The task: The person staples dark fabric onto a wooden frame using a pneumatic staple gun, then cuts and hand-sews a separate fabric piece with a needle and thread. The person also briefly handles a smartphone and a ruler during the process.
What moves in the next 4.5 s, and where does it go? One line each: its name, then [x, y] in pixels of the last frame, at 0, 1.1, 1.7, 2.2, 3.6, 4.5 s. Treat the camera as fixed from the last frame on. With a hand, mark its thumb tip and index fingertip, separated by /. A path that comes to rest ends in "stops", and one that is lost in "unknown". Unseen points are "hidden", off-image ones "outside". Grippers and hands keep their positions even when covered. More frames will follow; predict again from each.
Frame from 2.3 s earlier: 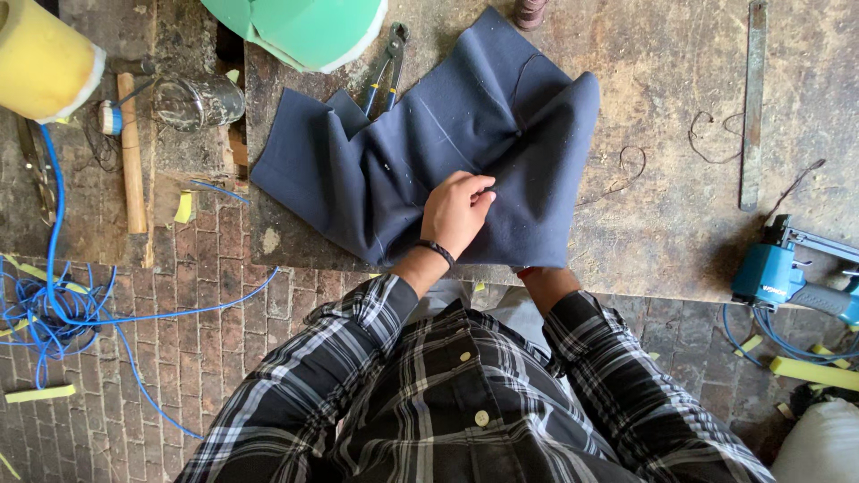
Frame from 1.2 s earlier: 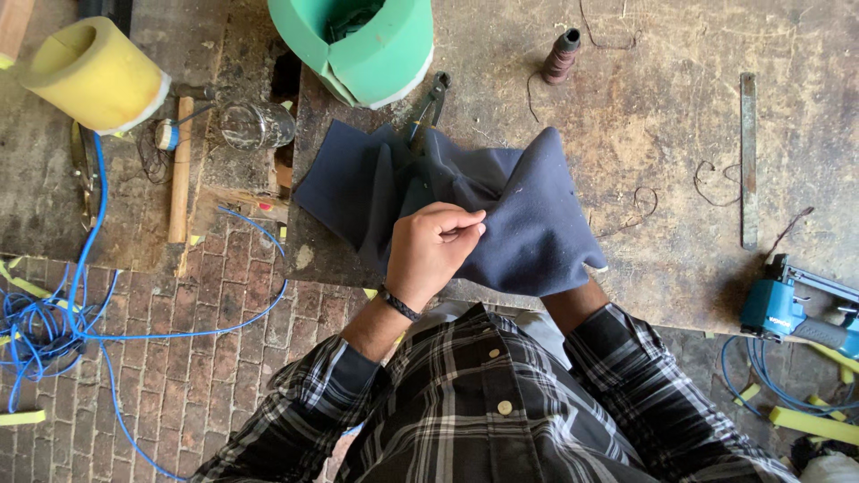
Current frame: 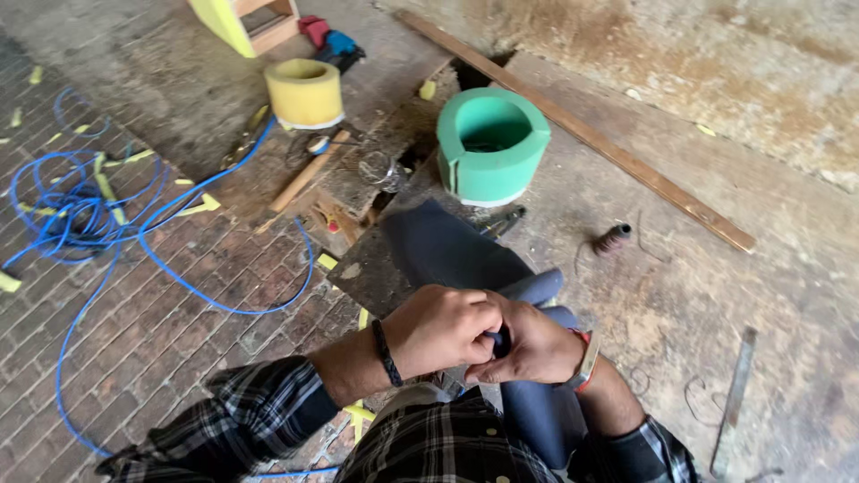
dark blue-grey fabric piece: [499, 295] [397, 293] [457, 372] outside [417, 349] [478, 420]
yellow foam container: [303, 93] [315, 100] [313, 82] [542, 279] [532, 292] [532, 292]
length of dark brown thread: [301, 172] [301, 172] [301, 172] [301, 172] [320, 157] [531, 237]
left hand: [491, 338]/[484, 327] [321, 143]/[316, 117] [296, 127]/[290, 104] [504, 316]/[514, 297] [322, 178]/[324, 171] [534, 228]/[536, 226]
right hand: [477, 381]/[465, 315] [422, 266]/[415, 277] [543, 434]/[521, 421] outside [426, 303]/[421, 307] [549, 415]/[532, 415]

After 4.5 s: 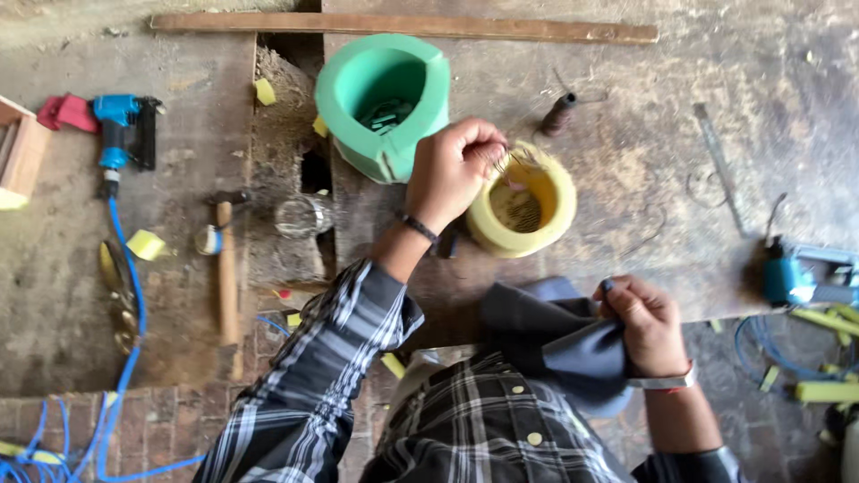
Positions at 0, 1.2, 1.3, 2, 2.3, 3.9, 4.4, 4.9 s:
dark blue-grey fabric piece: [564, 342] [550, 285] [550, 283] [567, 285] [572, 289] [589, 314] [675, 331] [677, 319]
length of dark brown thread: [514, 161] [522, 193] [520, 189] [479, 190] [454, 206] hidden hidden [725, 248]
left hand: [497, 148]/[497, 145] [480, 163]/[473, 163] [489, 166]/[480, 167] [326, 168]/[336, 169] [266, 204]/[278, 205] [749, 458]/[734, 458] [630, 280]/[627, 272] [672, 277]/[664, 281]
right hand: [615, 291]/[601, 302] [541, 203]/[526, 205] [533, 197]/[524, 206] [600, 197]/[586, 212] [618, 200]/[603, 215] [603, 243]/[586, 251] [667, 281]/[669, 273] [688, 252]/[677, 243]

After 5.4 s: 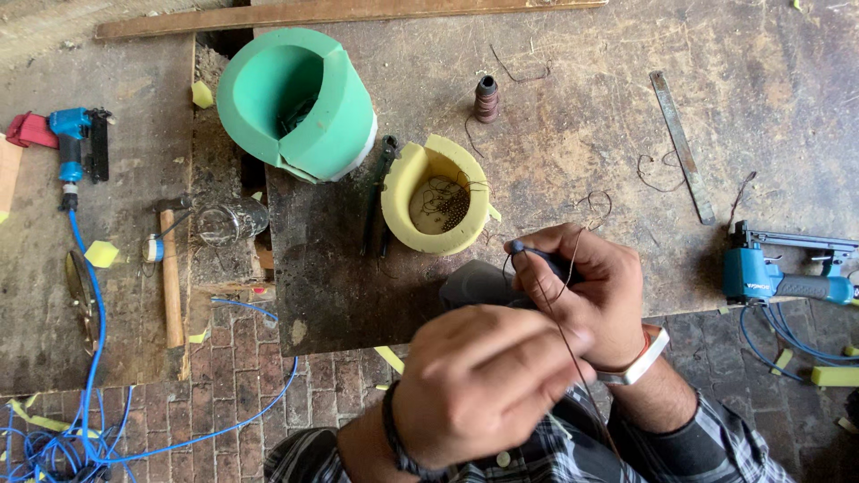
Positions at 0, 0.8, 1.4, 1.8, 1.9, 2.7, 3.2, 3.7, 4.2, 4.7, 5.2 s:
dark blue-grey fabric piece: [490, 284] [487, 326] [493, 316] [485, 304] [491, 306] [503, 277] [469, 251] [495, 247] [517, 271] [500, 249] [527, 266]
length of dark brown thread: [561, 315] [469, 253] [541, 279] [510, 300] [520, 326] [547, 231] [546, 215] [572, 258] [573, 226] [574, 214] hidden
left hand: [572, 389]/[561, 325] [474, 245]/[469, 215] [480, 249]/[487, 240] [423, 155]/[440, 197] [429, 150]/[443, 194] [476, 235]/[488, 268] [536, 255]/[528, 278] [564, 314]/[568, 328] [499, 260]/[500, 247] [546, 267]/[535, 291] [471, 315]/[459, 283]
right hand: [525, 257]/[524, 249] [486, 284]/[488, 265] [516, 230]/[519, 228] [480, 248]/[495, 235] [509, 338]/[496, 315] [647, 164]/[634, 187] [601, 145]/[595, 152] [603, 316]/[605, 344] [654, 227]/[644, 252] [622, 163]/[617, 167] [725, 236]/[719, 230]

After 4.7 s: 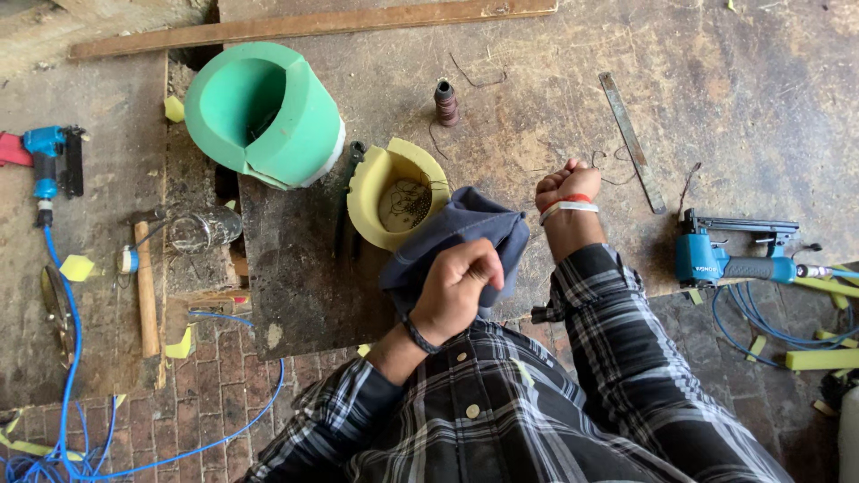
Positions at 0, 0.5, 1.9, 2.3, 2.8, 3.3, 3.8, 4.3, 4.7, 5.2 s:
dark blue-grey fabric piece: [454, 241] [486, 258] [584, 206] [589, 195] [558, 199] [581, 205] stops
length of dark brown thread: [530, 208] hidden hidden hidden [669, 158] stops
left hand: [494, 255]/[488, 279] [440, 310]/[428, 280] [590, 344]/[593, 329] [518, 260]/[502, 231] [489, 339]/[458, 315] [393, 204]/[394, 199] [417, 197]/[417, 201] [423, 192]/[423, 197] [416, 199]/[406, 202] [381, 198]/[378, 194]
right hand: [578, 159]/[573, 162] [677, 224]/[672, 219] [714, 149]/[720, 135] [599, 143]/[615, 113] [567, 131]/[572, 118] [584, 196]/[582, 192] [555, 248]/[554, 244] [550, 270]/[548, 267] [558, 270]/[556, 266] [579, 267]/[575, 263]

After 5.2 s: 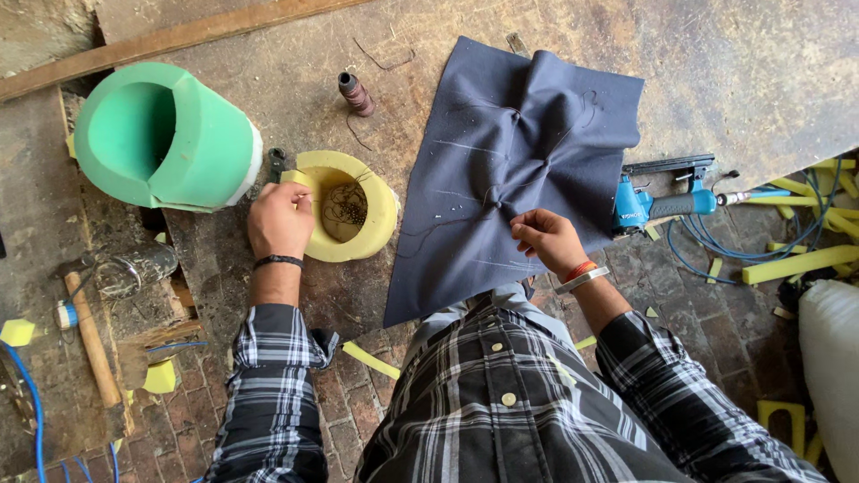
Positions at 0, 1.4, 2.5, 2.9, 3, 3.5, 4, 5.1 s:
dark blue-grey fabric piece: [510, 174] [510, 174] [503, 171] [511, 182] [505, 182] [513, 182] [512, 177] [505, 215]
left hand: [307, 198]/[304, 194] [510, 271]/[501, 287] [554, 288]/[541, 267] [586, 321]/[570, 297] [550, 294]/[543, 280] [509, 258]/[506, 247] [506, 250]/[500, 243] [463, 244]/[453, 241]
right hand: [517, 228]/[514, 225] [518, 275]/[511, 276] [575, 251]/[572, 253] [504, 233]/[497, 237] [504, 230]/[497, 233] [514, 241]/[505, 246] [514, 220]/[503, 225] [476, 237]/[466, 250]

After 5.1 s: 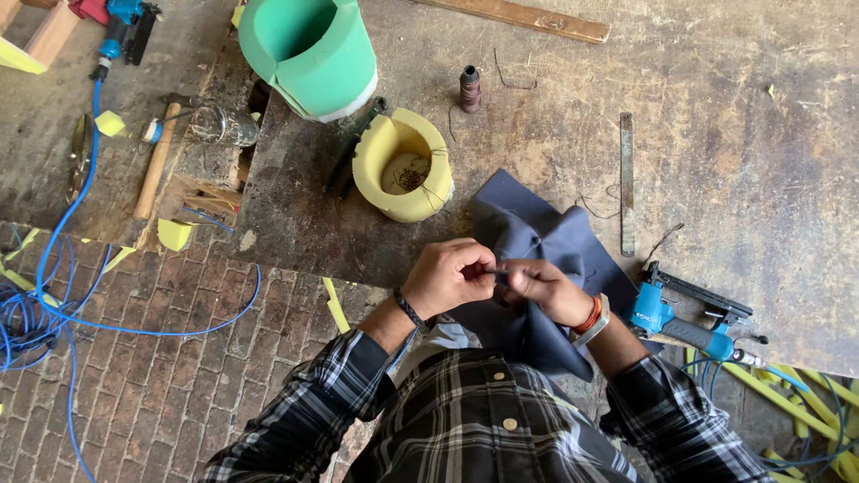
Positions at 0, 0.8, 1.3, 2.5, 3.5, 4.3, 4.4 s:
dark blue-grey fabric piece: [544, 275] [517, 259] [508, 238] [510, 240] [513, 242] [509, 244] [495, 207]
length of dark brown thread: hidden [440, 169] [429, 177] [412, 165] [495, 174] hidden hidden
left hand: [495, 275]/[489, 268] [440, 203]/[435, 206] [453, 193]/[453, 189] [330, 149]/[327, 149] [473, 172]/[474, 169] [462, 350]/[489, 368] [458, 275]/[477, 289]
right hand: [509, 278]/[493, 284] [502, 228]/[494, 243] [491, 195]/[474, 200] [530, 175]/[512, 187] [533, 186]/[517, 197] [520, 195]/[507, 212] [525, 192]/[512, 204]

